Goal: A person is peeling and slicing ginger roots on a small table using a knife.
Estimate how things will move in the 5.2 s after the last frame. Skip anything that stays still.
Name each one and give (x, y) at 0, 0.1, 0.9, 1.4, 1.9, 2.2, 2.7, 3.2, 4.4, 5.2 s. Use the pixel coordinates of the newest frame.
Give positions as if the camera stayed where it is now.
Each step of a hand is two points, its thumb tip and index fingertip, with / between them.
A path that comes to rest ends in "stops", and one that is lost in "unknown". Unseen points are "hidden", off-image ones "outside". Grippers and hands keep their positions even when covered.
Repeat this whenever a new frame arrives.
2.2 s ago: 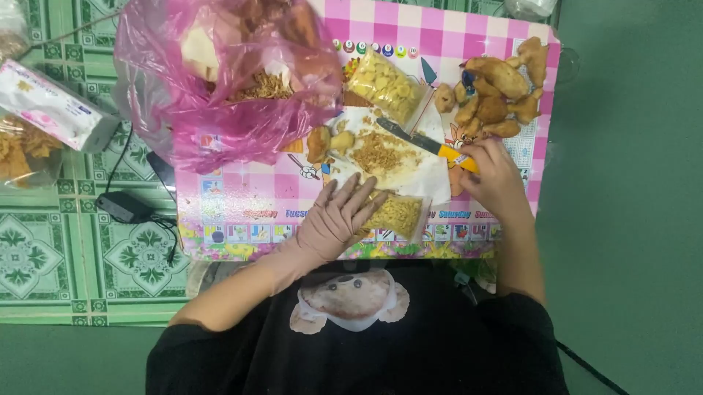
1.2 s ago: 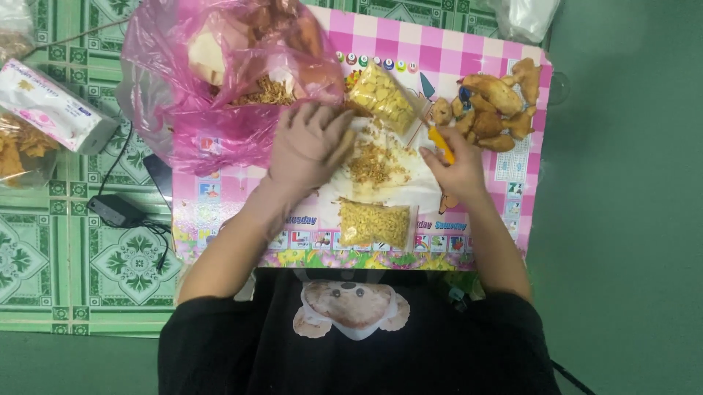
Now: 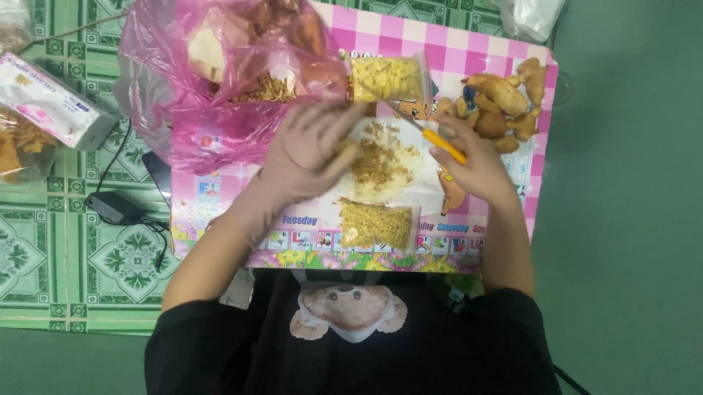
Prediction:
knife with yellow handle: (423, 131) (435, 139) (426, 142) (397, 173) (386, 174) (392, 190) (386, 196) (379, 194) (388, 190) (389, 186)
partly peeled ginger root: (345, 148) (345, 148) (331, 152) (347, 154) (350, 159) (348, 172) (349, 183) (348, 179) (341, 177) (338, 178)
left hand: (357, 145)/(368, 102) (334, 128)/(341, 99) (337, 176)/(328, 134) (371, 185)/(356, 135) (380, 186)/(362, 157) (373, 195)/(364, 167) (375, 201)/(377, 175) (378, 202)/(376, 178) (368, 189)/(344, 180) (371, 184)/(329, 187)
right hand: (431, 148)/(434, 120) (446, 156)/(441, 135) (453, 162)/(432, 155) (419, 187)/(420, 178) (401, 187)/(414, 176) (404, 192)/(409, 202) (401, 208)/(404, 210) (399, 210)/(404, 194) (402, 205)/(409, 193) (405, 199)/(416, 190)

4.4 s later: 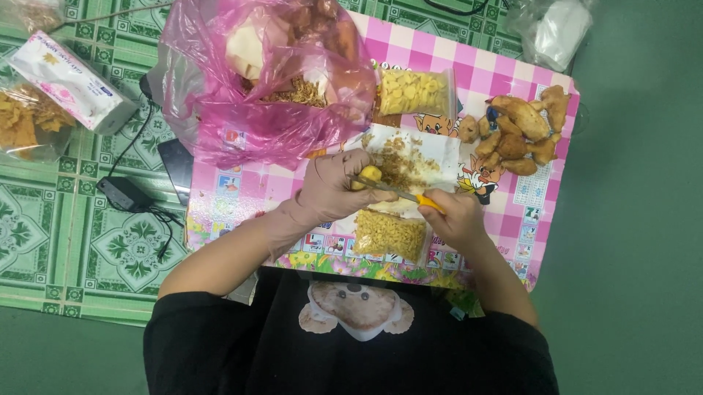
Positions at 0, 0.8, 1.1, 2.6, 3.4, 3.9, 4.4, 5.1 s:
knife with yellow handle: (404, 194) (406, 191) (419, 188) (447, 166) (436, 169) (434, 155) (417, 148) (431, 175)
partly peeled ginger root: (368, 177) (367, 177) (365, 173) (353, 170) (332, 142) (332, 136) (343, 147) (339, 154)
white paper towel with ginger peels: (404, 163) (404, 163) (404, 163) (404, 163) (404, 163) (404, 163) (404, 163) (397, 179)
left hand: (391, 191)/(367, 181) (396, 186)/(354, 186) (393, 184)/(358, 179) (357, 180)/(365, 154) (339, 152)/(336, 126) (339, 145)/(335, 113) (348, 159)/(350, 117) (345, 172)/(355, 143)
right hand: (418, 210)/(425, 199) (422, 204)/(432, 197) (436, 203)/(444, 194) (463, 179)/(467, 168) (452, 178)/(455, 168) (444, 164)/(449, 150) (432, 159)/(431, 151) (444, 181)/(443, 176)

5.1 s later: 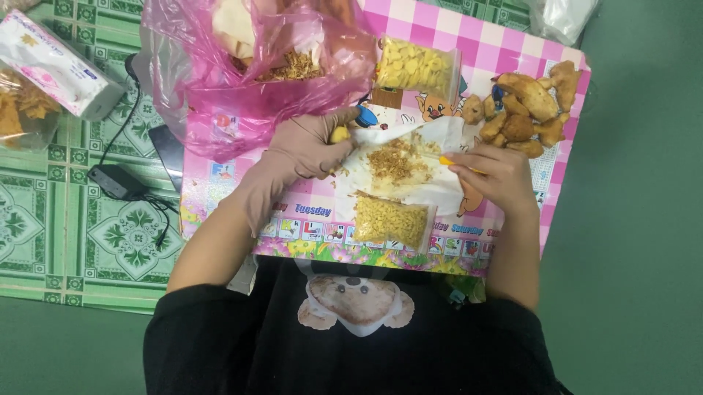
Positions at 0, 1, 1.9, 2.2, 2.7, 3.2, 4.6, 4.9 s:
knife with yellow handle: (437, 158) (466, 147) (457, 153) (460, 152) (464, 143) (483, 122) (531, 183) (535, 185)
partly peeled ginger root: (339, 135) (342, 113) (319, 91) (318, 145) (330, 179) (322, 172) (144, 202) (179, 179)
white paper towel with ginger peels: (402, 162) (399, 148) (398, 149) (393, 145) stops
left hand: (346, 154)/(357, 124) (370, 119)/(366, 115) (341, 95)/(339, 61) (332, 154)/(337, 131) (333, 188)/(340, 167) (326, 168)/(321, 168) (120, 154)/(148, 167) (251, 189)/(241, 156)
right hand: (451, 165)/(450, 159) (481, 153)/(482, 143) (473, 165)/(476, 148) (476, 164)/(478, 147) (478, 155)/(482, 138) (496, 135)/(504, 121) (523, 190)/(534, 191) (531, 195)/(539, 201)

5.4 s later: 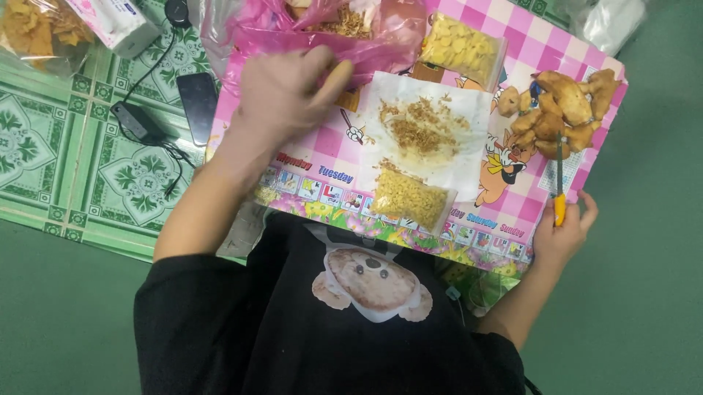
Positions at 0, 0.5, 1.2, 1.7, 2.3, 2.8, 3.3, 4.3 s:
partly peeled ginger root: (258, 106) (308, 83) stops
pink plastic bag of peelings: (319, 31) (319, 31) (322, 42) (317, 47) stops

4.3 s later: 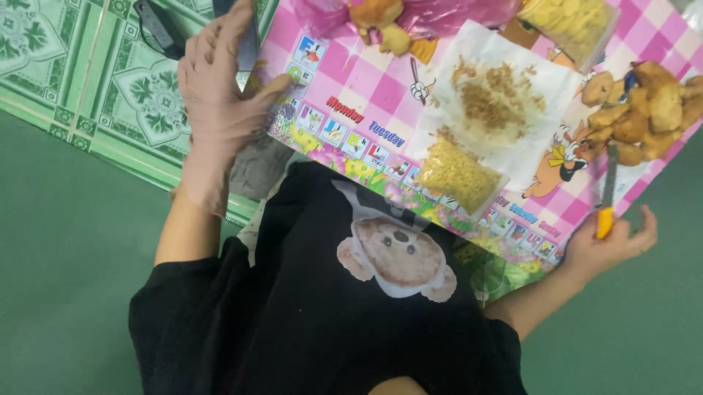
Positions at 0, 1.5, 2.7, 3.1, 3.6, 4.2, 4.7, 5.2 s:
knife with yellow handle: (607, 197) (675, 152) (658, 147) (653, 157) (651, 152) (647, 151) (638, 149) (633, 148)
left hand: (292, 82)/(252, 12) (435, 183)/(424, 107) (537, 125)/(543, 111) (410, 121)/(419, 92) (379, 112)/(377, 102) (528, 79)/(542, 80) (411, 122)/(435, 81) (415, 96)/(419, 87)
right hand: (599, 215)/(601, 226) (617, 158)/(610, 164) (615, 153)/(611, 162) (615, 157)/(597, 171) (612, 156)/(607, 164) (610, 154)/(604, 165) (610, 148)/(591, 173) (601, 150)/(584, 170)

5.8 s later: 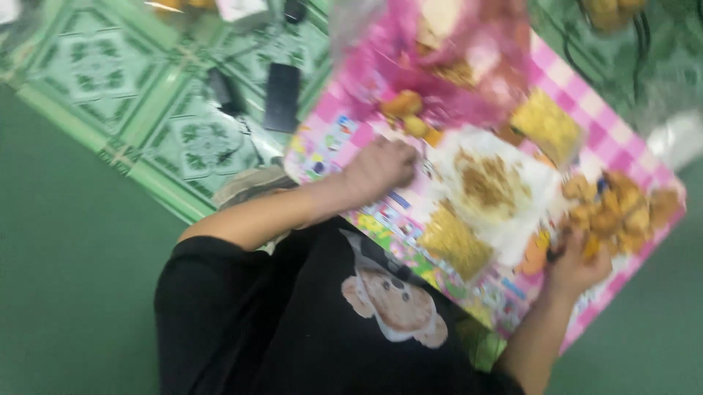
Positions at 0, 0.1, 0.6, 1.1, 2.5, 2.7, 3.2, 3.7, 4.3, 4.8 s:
knife with yellow handle: (596, 233) (607, 231) (600, 221) (604, 214) (612, 309) (623, 306) (606, 234) (612, 219) (640, 208) (641, 215)
pink plastic bag of peelings: (437, 57) (437, 57) (437, 57) (437, 57) (437, 57) (437, 57) (473, 70) (461, 72) stops
left hand: (405, 174)/(405, 169) (407, 170)/(411, 162) (431, 171)/(441, 168) (518, 173)/(525, 159) (289, 109)/(325, 114) (293, 108)/(332, 101) (477, 118)/(467, 58) (385, 53)/(392, 22) (349, 85)/(329, 94) (371, 86)/(357, 105)
right hand: (579, 231)/(586, 237) (579, 230)/(584, 232) (571, 224)/(567, 234) (577, 219)/(577, 228) (592, 311)/(584, 319) (597, 309)/(588, 317) (593, 255)/(594, 249) (594, 222)/(595, 224) (607, 216)/(602, 217) (610, 219)/(606, 222)

